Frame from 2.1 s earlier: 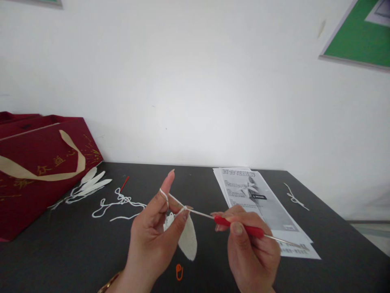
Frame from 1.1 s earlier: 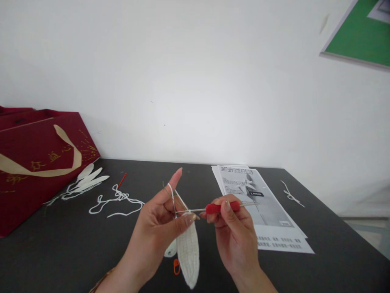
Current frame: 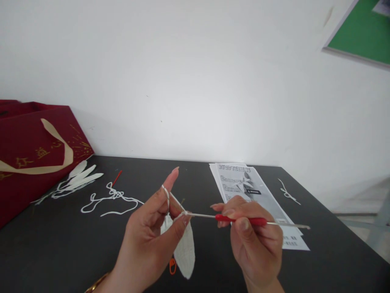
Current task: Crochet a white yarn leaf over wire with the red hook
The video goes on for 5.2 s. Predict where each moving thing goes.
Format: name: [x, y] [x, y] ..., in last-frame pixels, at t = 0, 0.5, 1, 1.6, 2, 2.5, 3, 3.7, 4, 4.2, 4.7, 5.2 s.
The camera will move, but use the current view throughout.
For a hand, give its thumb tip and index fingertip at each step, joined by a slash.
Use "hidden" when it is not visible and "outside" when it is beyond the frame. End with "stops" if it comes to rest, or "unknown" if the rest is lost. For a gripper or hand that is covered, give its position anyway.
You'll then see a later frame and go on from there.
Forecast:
red-handled crochet hook: [241, 220] [242, 224] [207, 238] [219, 245] [188, 227] [225, 250] [242, 218] [240, 212] [230, 203] [227, 201] [231, 207] [240, 222]
white crocheted leaf on wire: [185, 249] [184, 245] [186, 239] [184, 229] [181, 217] [178, 220] [171, 252] [157, 270] [165, 258] [167, 260] [153, 283] [142, 289]
left hand: [191, 212]/[187, 186] [191, 210]/[181, 178] [187, 208]/[170, 173] [184, 198]/[161, 168] [179, 199]/[156, 165] [179, 199]/[161, 162] [189, 219]/[182, 172] [191, 240]/[196, 184] [192, 226]/[197, 183] [192, 223]/[194, 177] [186, 246]/[201, 186] [175, 263]/[209, 204]
right hand: [242, 219]/[234, 218] [242, 221]/[231, 221] [208, 249]/[205, 236] [207, 235]/[198, 228] [191, 249]/[180, 239] [215, 238]/[209, 234] [240, 210]/[231, 213] [239, 206]/[231, 212] [230, 193]/[221, 202] [228, 192]/[221, 200] [233, 206]/[227, 207] [244, 229]/[236, 228]

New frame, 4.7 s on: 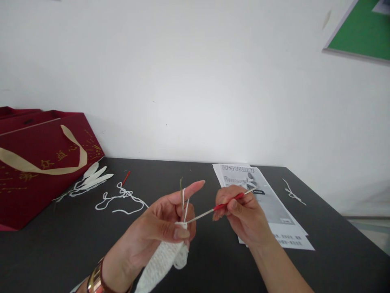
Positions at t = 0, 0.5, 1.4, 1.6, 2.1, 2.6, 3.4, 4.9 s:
red-handled crochet hook: [228, 202] [235, 214] [228, 213] [214, 206] [211, 201] [213, 199] [212, 196] [188, 186]
white crocheted leaf on wire: [160, 263] [151, 266] [152, 263] [169, 254] [188, 226] [189, 238] [194, 238] [185, 205]
left hand: [187, 234]/[202, 184] [178, 247]/[208, 199] [182, 253]/[206, 204] [196, 228]/[203, 202] [197, 207]/[199, 194] [205, 211]/[206, 195] [205, 200]/[207, 217] [182, 183]/[184, 191]
right hand: [230, 201]/[225, 203] [238, 220]/[232, 220] [231, 205]/[226, 212] [216, 196]/[212, 202] [213, 194]/[207, 198] [215, 192]/[211, 196] [213, 189]/[206, 194] [184, 211]/[185, 217]

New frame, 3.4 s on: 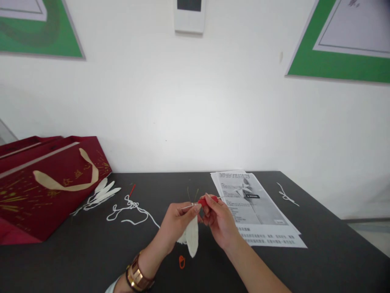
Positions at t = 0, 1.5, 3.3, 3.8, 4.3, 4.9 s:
red-handled crochet hook: [206, 200] [187, 194] hidden [174, 190] [181, 189] [185, 193]
white crocheted leaf on wire: [192, 235] [186, 210] hidden [177, 206] [183, 211] [187, 217]
stack of printed paper sheets: [253, 208] [253, 208] [253, 208] [221, 223] [240, 218] [240, 218]
left hand: [200, 204]/[203, 218] [182, 191]/[184, 198] unknown
right hand: [207, 194]/[202, 199] [184, 216]/[185, 222] [206, 209]/[207, 195] [208, 221]/[215, 204] [223, 207]/[227, 195] [194, 219]/[180, 202]

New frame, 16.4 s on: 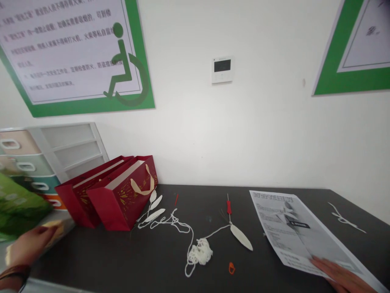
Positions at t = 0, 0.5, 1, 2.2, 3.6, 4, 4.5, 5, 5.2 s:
red-handled crochet hook: [229, 208] [229, 208] [229, 208] [229, 208] [244, 198] [256, 209] [248, 216] stops
white crocheted leaf on wire: [241, 237] [241, 237] [241, 237] [239, 228] [246, 232] [240, 215] [239, 214] [241, 213] [240, 210]

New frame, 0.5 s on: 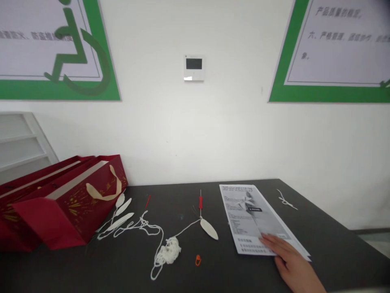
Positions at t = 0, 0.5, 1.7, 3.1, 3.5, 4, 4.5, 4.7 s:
red-handled crochet hook: [200, 202] [200, 202] [200, 202] [214, 192] [223, 201] [216, 208] stops
white crocheted leaf on wire: [209, 229] [209, 229] [208, 220] [213, 223] [208, 208] [207, 208] [208, 206] [208, 204]
right hand: [278, 257]/[261, 239] [281, 256]/[261, 239] [205, 225]/[206, 219] [208, 197]/[209, 198] [216, 189]/[211, 197] [206, 200]/[204, 205] stops

